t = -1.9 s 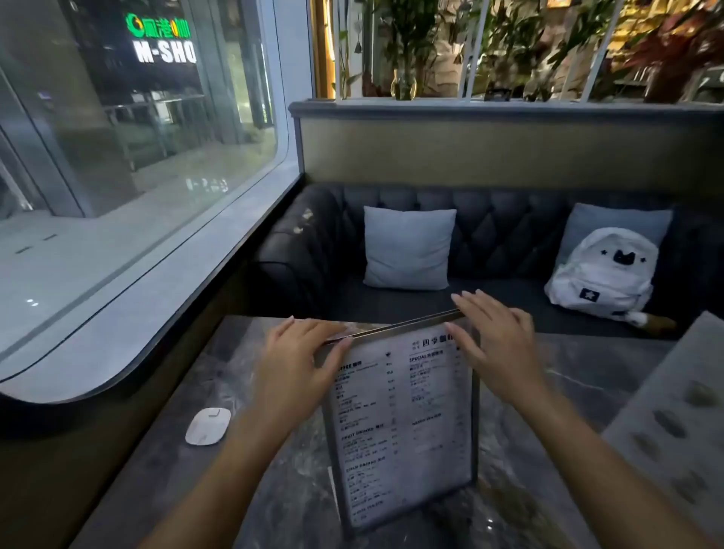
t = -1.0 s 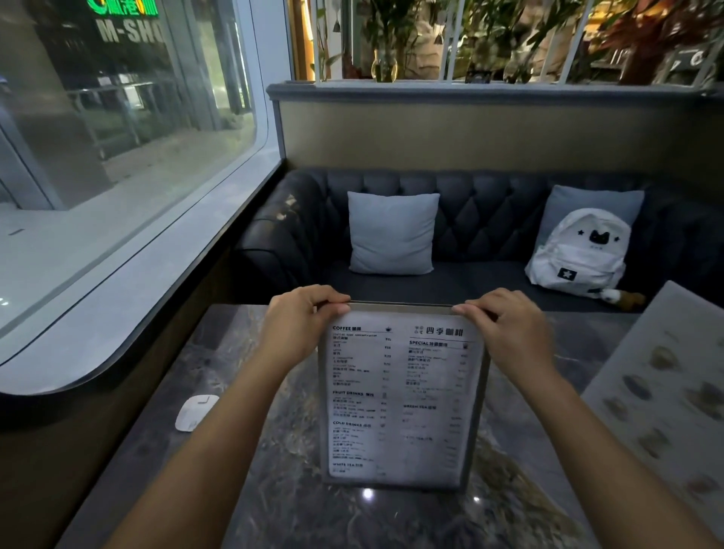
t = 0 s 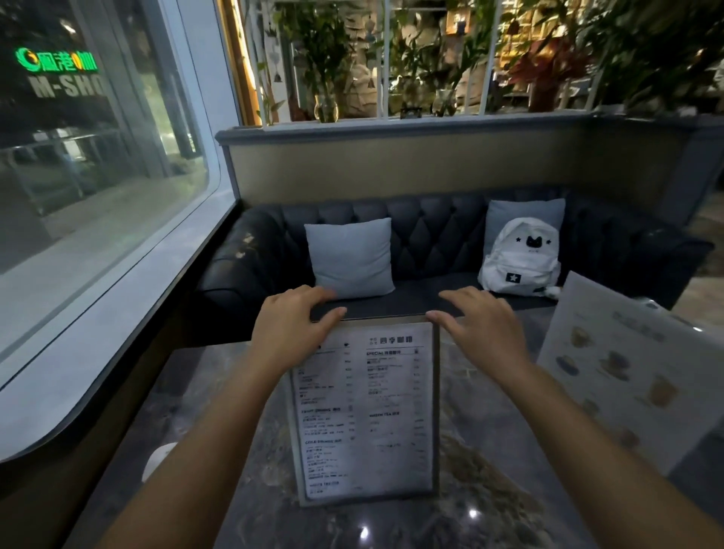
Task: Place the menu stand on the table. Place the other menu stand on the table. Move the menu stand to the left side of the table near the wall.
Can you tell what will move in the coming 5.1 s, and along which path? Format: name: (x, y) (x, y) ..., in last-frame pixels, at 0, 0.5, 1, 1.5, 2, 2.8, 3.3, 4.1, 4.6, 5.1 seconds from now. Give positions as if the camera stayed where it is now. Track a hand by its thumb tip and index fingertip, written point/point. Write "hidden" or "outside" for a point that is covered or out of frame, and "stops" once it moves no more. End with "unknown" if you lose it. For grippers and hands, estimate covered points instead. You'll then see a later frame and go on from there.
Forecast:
clear acrylic menu stand with drink pictures: (617, 385) (617, 385) (600, 396) (591, 395) stops
left hand: (345, 305)/(337, 292) (545, 291)/(532, 278) (628, 311)/(638, 290) (625, 297)/(634, 297) (621, 312)/(646, 308) (615, 309)/(604, 278) (409, 293)/(394, 271) (297, 368)/(273, 350) (300, 424)/(298, 418) (295, 434)/(292, 433)
right hand: (430, 307)/(440, 289) (633, 312)/(639, 299) outside outside (706, 320)/(699, 307) (676, 303)/(678, 278) (503, 288)/(502, 268) (419, 356)/(419, 349) (427, 403)/(423, 397) (427, 405)/(428, 392)

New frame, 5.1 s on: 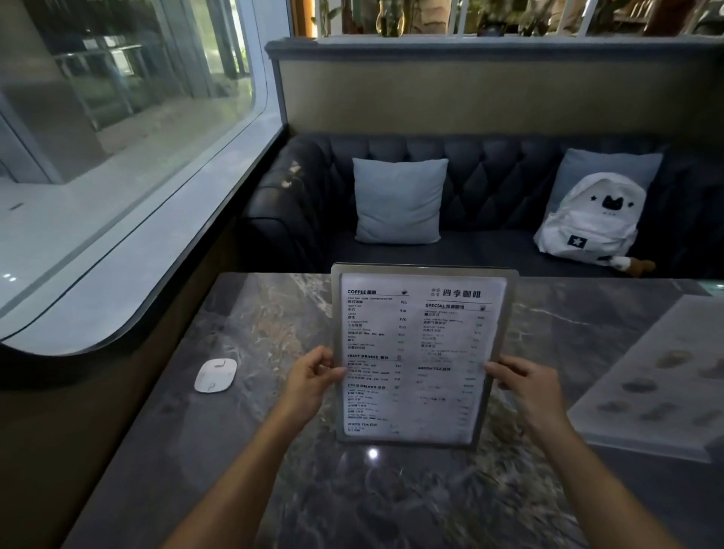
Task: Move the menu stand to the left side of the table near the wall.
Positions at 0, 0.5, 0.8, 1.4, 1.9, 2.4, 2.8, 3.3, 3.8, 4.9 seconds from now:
gray-framed text menu stand: (416, 359) (310, 383) (207, 440) outside outside outside outside (94, 539) (39, 532) outside
left hand: (342, 371)/(341, 370) (232, 431)/(230, 428) (114, 533)/(107, 539) outside outside outside outside outside outside outside
right hand: (484, 364)/(486, 352) (382, 363)/(381, 351) (288, 394)/(279, 393) (186, 456)/(179, 448) (202, 475)/(202, 458) (188, 480)/(202, 475) (218, 499)/(225, 478) (207, 493)/(212, 488) (152, 493)/(164, 483) (209, 510)/(209, 469)

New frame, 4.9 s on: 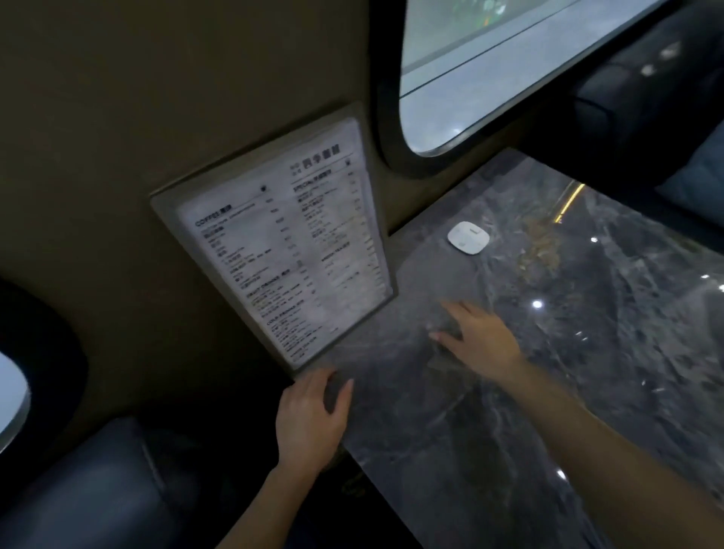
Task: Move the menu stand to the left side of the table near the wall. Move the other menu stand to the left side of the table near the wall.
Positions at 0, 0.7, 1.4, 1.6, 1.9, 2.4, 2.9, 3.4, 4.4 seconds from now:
clear acrylic menu stand with drink pictures: hidden outside outside outside outside outside outside (547, 224) (456, 174)
left hand: (351, 382)/(342, 372) (715, 483)/(683, 431) outside outside outside outside (661, 343)/(669, 350) (453, 239)/(469, 244) (402, 145)/(401, 158)
right hand: (432, 333)/(441, 305) outside outside outside outside outside outside (594, 233)/(623, 230) (505, 178)/(510, 177)

